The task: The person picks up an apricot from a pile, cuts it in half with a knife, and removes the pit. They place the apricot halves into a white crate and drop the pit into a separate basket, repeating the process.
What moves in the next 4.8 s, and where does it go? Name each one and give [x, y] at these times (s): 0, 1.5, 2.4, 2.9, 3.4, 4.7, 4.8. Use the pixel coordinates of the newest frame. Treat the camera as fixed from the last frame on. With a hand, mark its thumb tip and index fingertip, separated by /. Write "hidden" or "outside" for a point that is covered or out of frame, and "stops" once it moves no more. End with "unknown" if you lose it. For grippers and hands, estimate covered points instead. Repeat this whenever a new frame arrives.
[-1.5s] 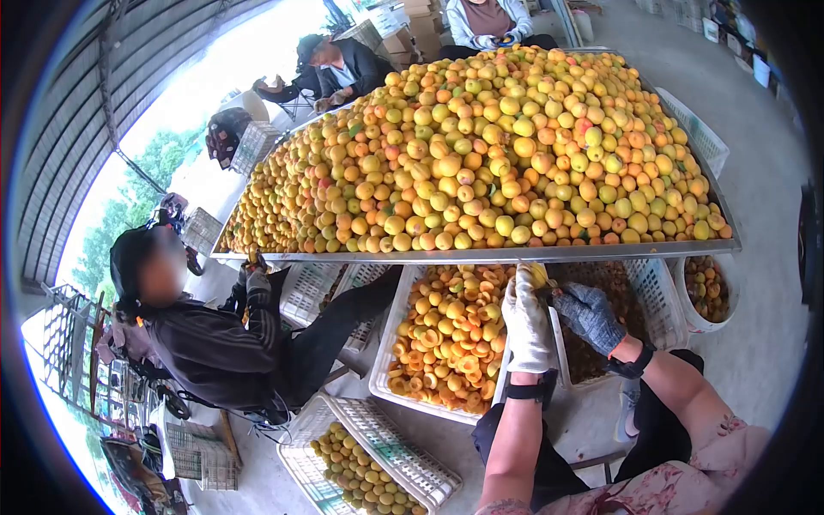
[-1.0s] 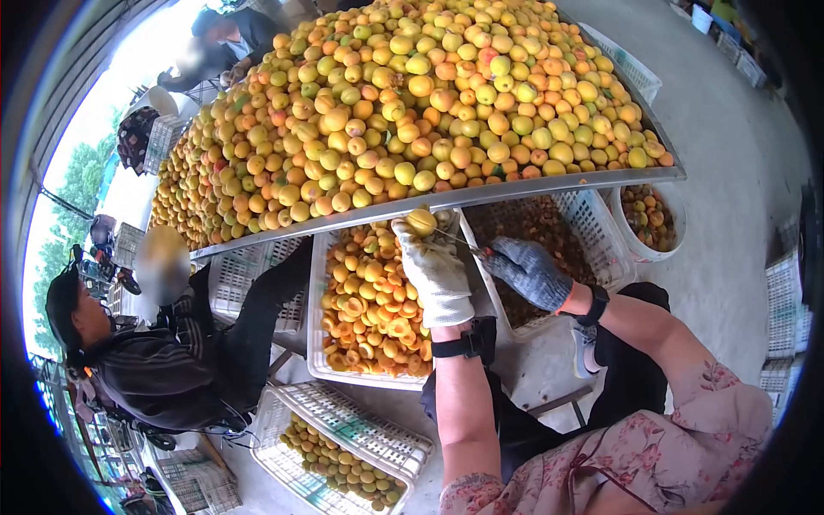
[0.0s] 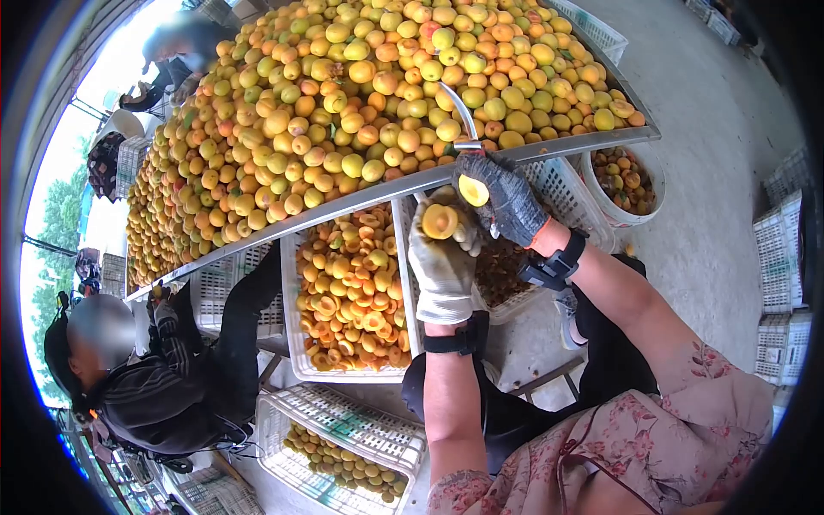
red-handled curved knife: [469, 142] [477, 134] [520, 113] [482, 120] [470, 103] [505, 110] [500, 103]
yellow apricot: [439, 221] [436, 238] [451, 223] [453, 217] hidden [492, 201] [484, 203]
left hand: [419, 201]/[451, 198] [404, 225]/[434, 224] [423, 202]/[456, 208] [424, 201]/[449, 199] [421, 188]/[441, 188] [494, 191]/[485, 200] [484, 198]/[472, 209]
right hand: [470, 161]/[460, 160] [455, 139]/[462, 162] [493, 121]/[496, 140] [466, 122]/[470, 140] [451, 119]/[466, 140] [500, 115]/[511, 135] [495, 120]/[505, 136]

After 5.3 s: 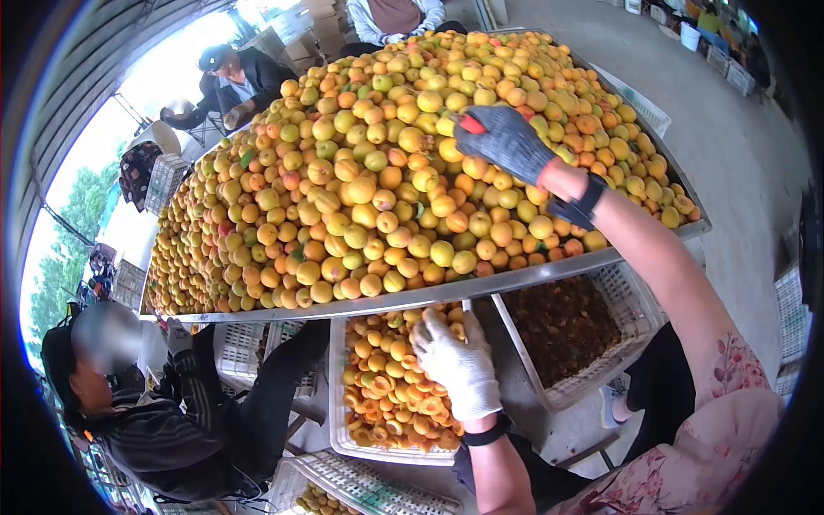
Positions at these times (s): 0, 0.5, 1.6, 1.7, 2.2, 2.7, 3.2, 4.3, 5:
red-handled curved knife: [463, 121] [342, 195] [448, 330] [457, 368] [477, 388] [507, 354] [522, 332] [510, 318] [533, 318]
yellow apricot: hidden hidden [410, 352] [413, 363] [435, 374] [470, 342] [498, 317] [485, 306] [452, 317]
left hand: [468, 317]/[433, 309] [463, 305]/[441, 300] [391, 374]/[404, 341] [393, 388]/[410, 352] [416, 396]/[430, 363] [457, 360]/[449, 336] [495, 330]/[487, 307] [481, 309]/[487, 292] [430, 324]/[451, 304]
right hand: [457, 142]/[465, 137] [355, 198]/[355, 182] [453, 358]/[455, 322] [471, 385]/[466, 355] [499, 402]/[487, 386] [517, 356]/[505, 360] [529, 336]/[517, 336] [519, 325]/[509, 324] [538, 334]/[533, 325]

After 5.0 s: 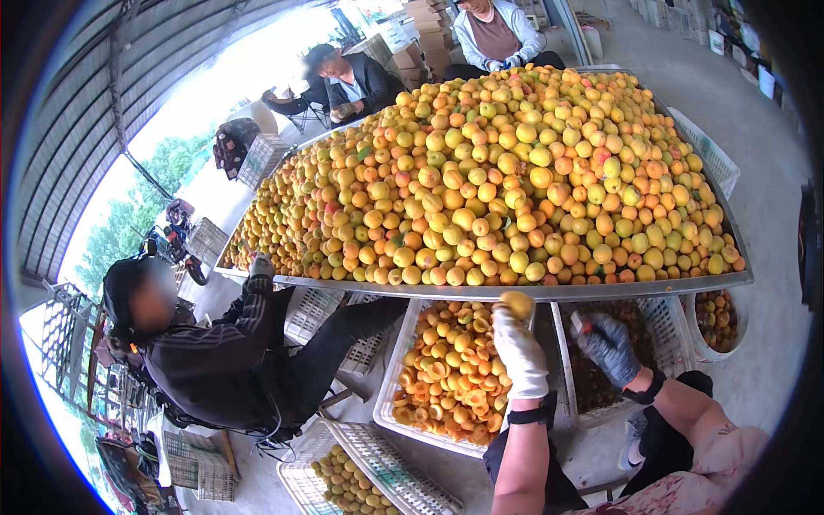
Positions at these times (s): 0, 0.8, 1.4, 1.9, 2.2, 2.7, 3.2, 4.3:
red-handled curved knife: [579, 322] [589, 294] [613, 258] [523, 291] [577, 247] [575, 262] [566, 264] [546, 262]
yellow apricot: [516, 306] [544, 315] [566, 322] [476, 340] [507, 339] [537, 336] [530, 338] [502, 341]
left hand: [499, 308]/[518, 297] [570, 320]/[576, 321] [541, 307]/[580, 311] [443, 339]/[477, 317] [477, 332]/[510, 322] [512, 324]/[531, 305] [510, 322]/[524, 311] [475, 331]/[491, 316]
right hand: [580, 336]/[578, 328] [579, 305]/[580, 299] [601, 287]/[595, 274] [514, 303]/[520, 300] [568, 253]/[558, 275] [555, 280]/[550, 275] [550, 274]/[547, 285] [523, 272]/[521, 283]

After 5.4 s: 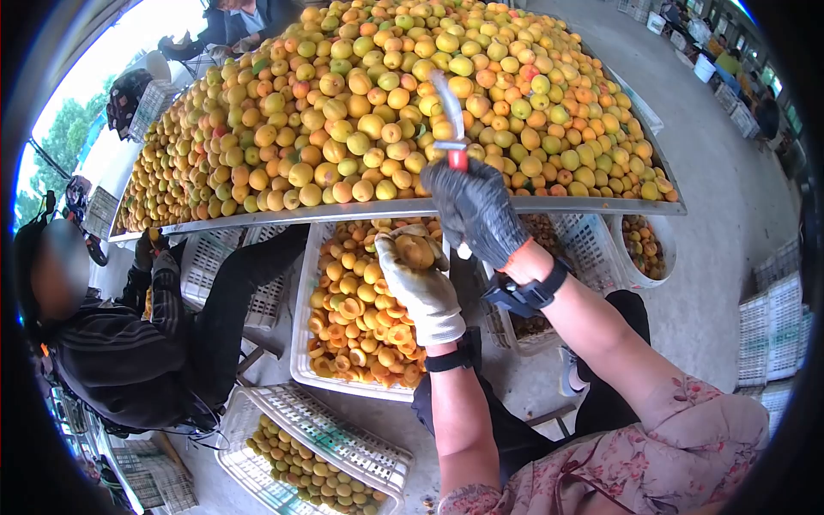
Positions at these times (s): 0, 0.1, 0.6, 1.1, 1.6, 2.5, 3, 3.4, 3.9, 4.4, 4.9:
red-handled curved knife: [453, 144] [432, 192] [444, 199] [508, 242] [375, 130] [520, 208] [560, 210] [542, 247] [532, 239] [537, 234] [538, 248]
small orange apricot: hidden hidden hidden hidden hidden [511, 240] [543, 235] [512, 225] [517, 220] [516, 213] [516, 229]
left hand: [377, 241]/[405, 232] [384, 241]/[414, 233] [430, 230]/[433, 224] [405, 232]/[369, 241] [412, 233]/[378, 231] [498, 239]/[508, 224] [545, 253]/[534, 215] [515, 239]/[500, 208] [519, 229]/[509, 207] [515, 221]/[512, 205] [504, 232]/[523, 216]
right hand: [431, 167]/[434, 186] [418, 227]/[427, 222] [444, 240]/[442, 231] [517, 254]/[520, 233] [383, 137]/[392, 123] [518, 220]/[522, 204] [552, 238]/[553, 225] [559, 260]/[548, 251] [547, 249]/[536, 252] [546, 242]/[539, 243] [547, 263]/[539, 245]

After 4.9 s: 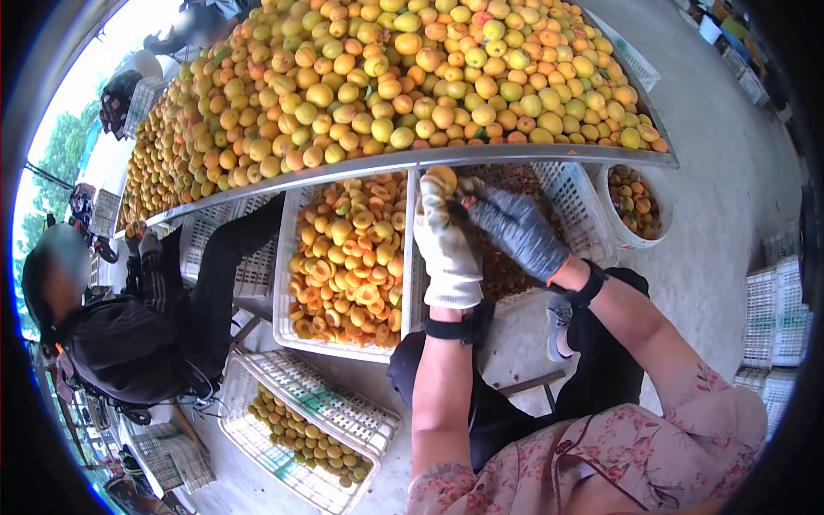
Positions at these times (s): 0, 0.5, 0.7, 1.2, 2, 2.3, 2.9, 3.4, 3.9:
red-handled curved knife: [463, 200] [461, 198] [466, 190] [500, 154] [464, 182] [480, 153] [449, 121] [518, 115] [466, 141]
small orange apricot: [440, 180] [442, 178] [446, 172] [471, 175] [461, 215] [411, 229] [402, 234] [447, 212] hidden
left hand: [424, 184]/[449, 166] [423, 177]/[448, 164] [429, 176]/[450, 167] [472, 176]/[463, 167] [449, 200]/[472, 195] [372, 214]/[428, 210] [366, 221]/[408, 223] [418, 194]/[453, 192] [431, 182]/[457, 178]
right hand: [474, 216]/[466, 196] [469, 209]/[465, 195] [474, 202]/[470, 193] [504, 171]/[495, 168] [459, 197]/[466, 175] [475, 171]/[465, 173] [421, 129]/[424, 158] [491, 118]/[484, 136] [451, 159]/[453, 162]

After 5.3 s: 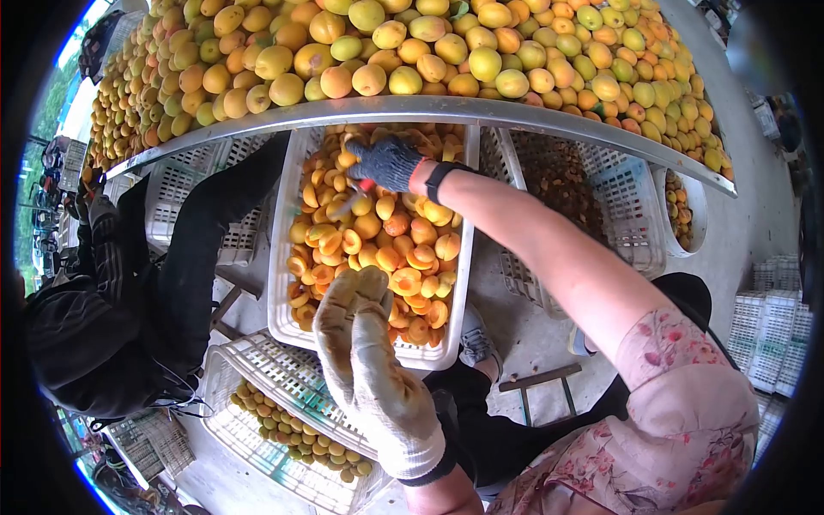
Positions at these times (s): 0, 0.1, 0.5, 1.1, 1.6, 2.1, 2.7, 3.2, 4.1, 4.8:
red-handled curved knife: [358, 191] [354, 167] [446, 207] [595, 83] [695, 226] [690, 235] [673, 212] [665, 213] [686, 224] [663, 185]
yellow-green apricot: hidden hidden hidden [572, 128] [657, 185] [674, 193] [642, 175] [664, 192] [636, 185] hidden
left hand: [356, 331]/[355, 284] [363, 332]/[368, 283] [419, 311]/[415, 271] [509, 212]/[526, 167] [654, 212]/[637, 146] [680, 210]/[657, 163] [634, 182]/[627, 149] [663, 183]/[655, 169] [628, 176]/[635, 166] [640, 192]/[645, 182]
right hand: [364, 176]/[361, 172] [354, 161]/[353, 155] [469, 192]/[460, 180] [583, 162]/[575, 89] [701, 258]/[691, 225] [697, 258]/[693, 234] [680, 233]/[667, 215] [674, 227]/[655, 224] [689, 245]/[676, 232] [662, 199]/[663, 186]

